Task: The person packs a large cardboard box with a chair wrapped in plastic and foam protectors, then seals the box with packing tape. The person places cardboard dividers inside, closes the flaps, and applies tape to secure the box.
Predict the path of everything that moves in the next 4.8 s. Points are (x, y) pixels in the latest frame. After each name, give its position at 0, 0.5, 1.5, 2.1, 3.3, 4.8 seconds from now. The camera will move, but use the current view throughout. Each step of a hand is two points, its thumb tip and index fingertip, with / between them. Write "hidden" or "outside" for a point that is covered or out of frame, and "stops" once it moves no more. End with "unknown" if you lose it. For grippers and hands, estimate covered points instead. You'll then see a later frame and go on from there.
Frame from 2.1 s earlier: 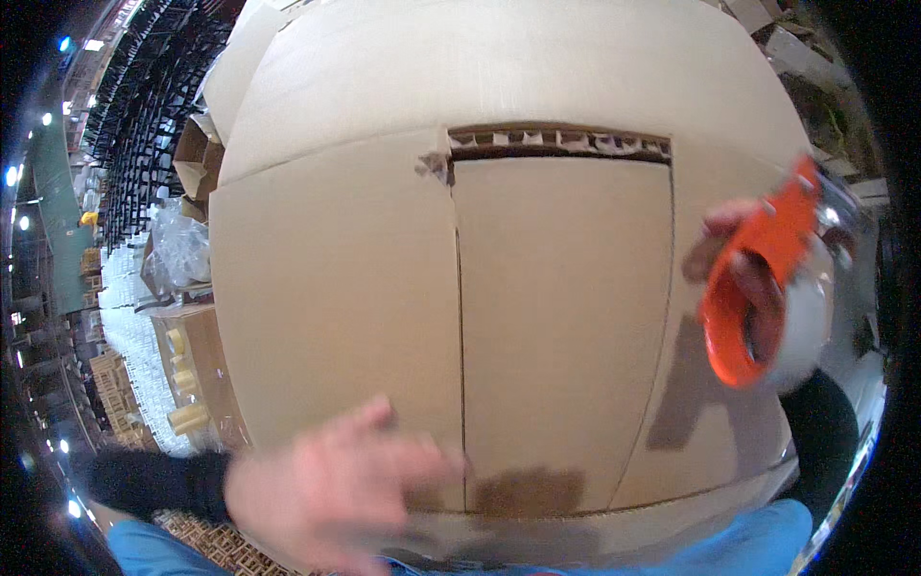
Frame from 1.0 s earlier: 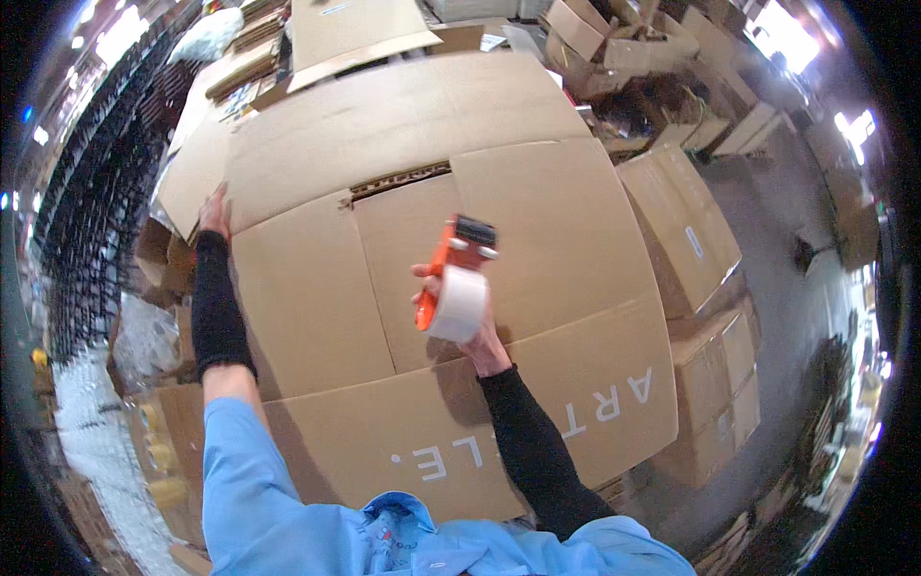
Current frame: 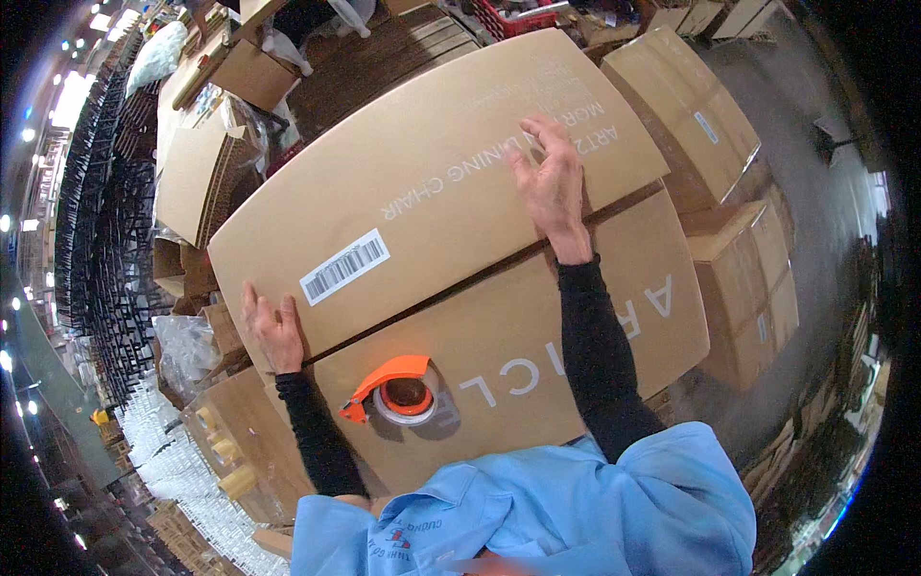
orange tape dispenser: (397, 393) (397, 393) (397, 393) (397, 393) (397, 393) (369, 168)
large cardboard chair box: (460, 274) (455, 282) (463, 296) (439, 305) (479, 298) (436, 314)
left hand: (283, 299)/(271, 301) (226, 352)/(236, 341) (325, 150)/(313, 159) (329, 155)/(325, 170) (341, 139)/(332, 141) (347, 132)/(343, 118)
right hand: (498, 154)/(514, 123) (584, 89)/(620, 83) (582, 101)/(625, 84) (410, 82)/(442, 80) (395, 105)/(402, 108) (382, 154)/(391, 140)

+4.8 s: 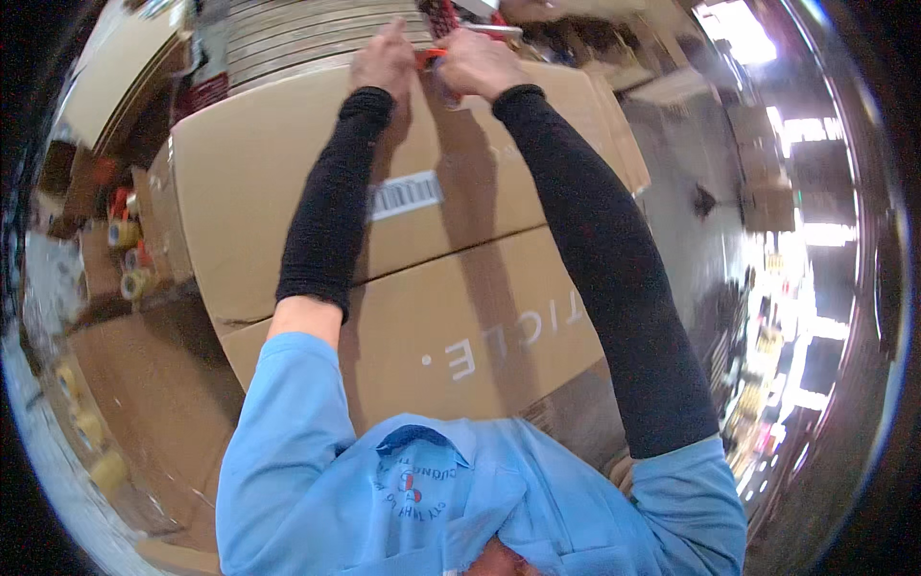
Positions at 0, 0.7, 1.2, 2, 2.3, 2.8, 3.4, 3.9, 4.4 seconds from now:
orange tape dispenser: (446, 72) (535, 399) (531, 431) (549, 298) (176, 370) (158, 371) (502, 283) (632, 205) (620, 211)
left hand: (401, 39)/(400, 26) (470, 120)/(454, 93) (516, 401)/(512, 376) (404, 282)/(360, 249) (428, 270)/(379, 235) (421, 264)/(374, 230) (416, 350)/(388, 327) (484, 295)/(424, 281) (552, 293)/(510, 269)
right hand: (446, 70)/(449, 64) (535, 422)/(533, 391) (531, 453)/(531, 435) (603, 285)/(546, 230) (171, 356)/(165, 358) (170, 362)/(169, 355) (553, 250)/(511, 268) (645, 212)/(634, 213) (626, 218)/(617, 218)

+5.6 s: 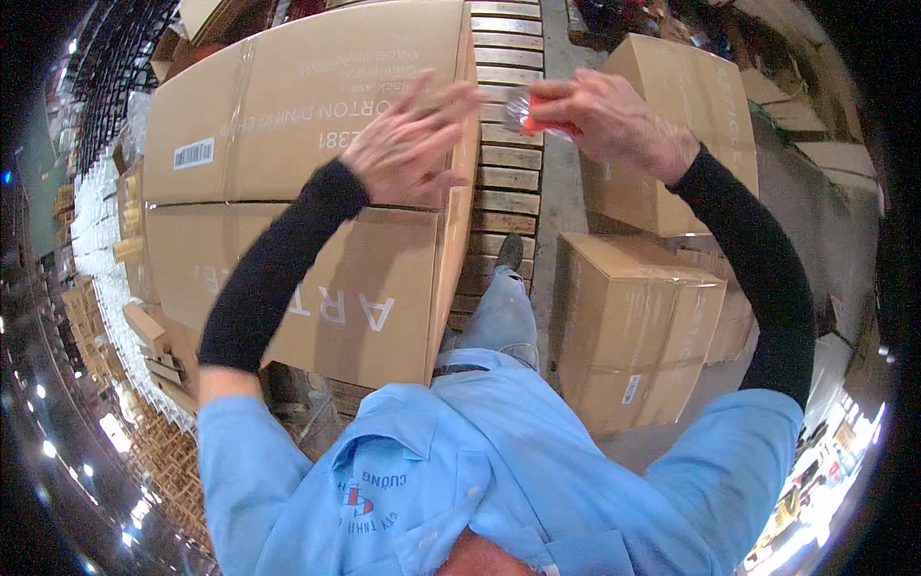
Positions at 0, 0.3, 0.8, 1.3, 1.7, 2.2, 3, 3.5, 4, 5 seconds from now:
orange tape dispenser: (541, 114) (584, 109) (410, 319) (459, 363) (414, 333) (532, 316) (463, 74) (457, 168) (438, 381) (418, 454)
left hand: (463, 178)/(453, 127) (490, 161)/(459, 119) (474, 103)/(457, 83) (319, 227)/(300, 190) (312, 220)/(293, 193) (450, 370)/(437, 325) outside/(450, 1) (501, 57)/(505, 39) (504, 23)/(493, 18) (395, 404)/(408, 406)
right hand: (545, 120)/(529, 122) (528, 132)/(530, 128) (414, 362)/(399, 342) (494, 400)/(475, 386) (435, 365)/(426, 350) (509, 328)/(516, 324) (455, 58)/(469, 43) (455, 156)/(460, 129) (437, 400)/(444, 372) (412, 467)/(416, 451)

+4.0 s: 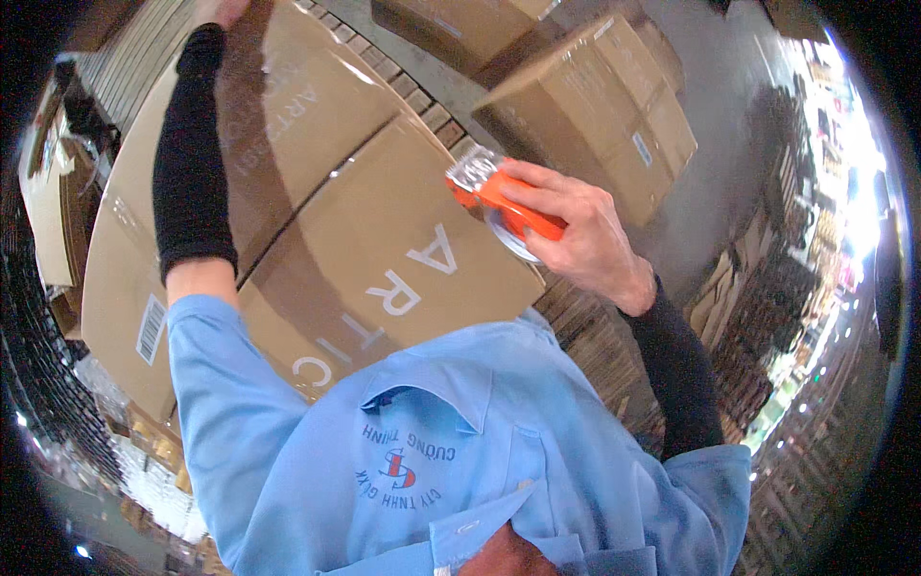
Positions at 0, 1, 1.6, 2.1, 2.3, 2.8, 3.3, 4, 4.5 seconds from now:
orange tape dispenser: (504, 204) (568, 317) (627, 277) (596, 214) outside outside (393, 57) (330, 25) (318, 39)
left hand: outside (500, 305)/(510, 293) (388, 119)/(365, 105) outside outside (133, 20)/(138, 15) (309, 7)/(310, 10) outside outside
right hand: (525, 224)/(498, 187) (577, 336)/(564, 317) (634, 277)/(627, 252) (609, 223)/(610, 186) outside outside (444, 92)/(432, 53) (340, 24)/outside (328, 29)/(308, 19)

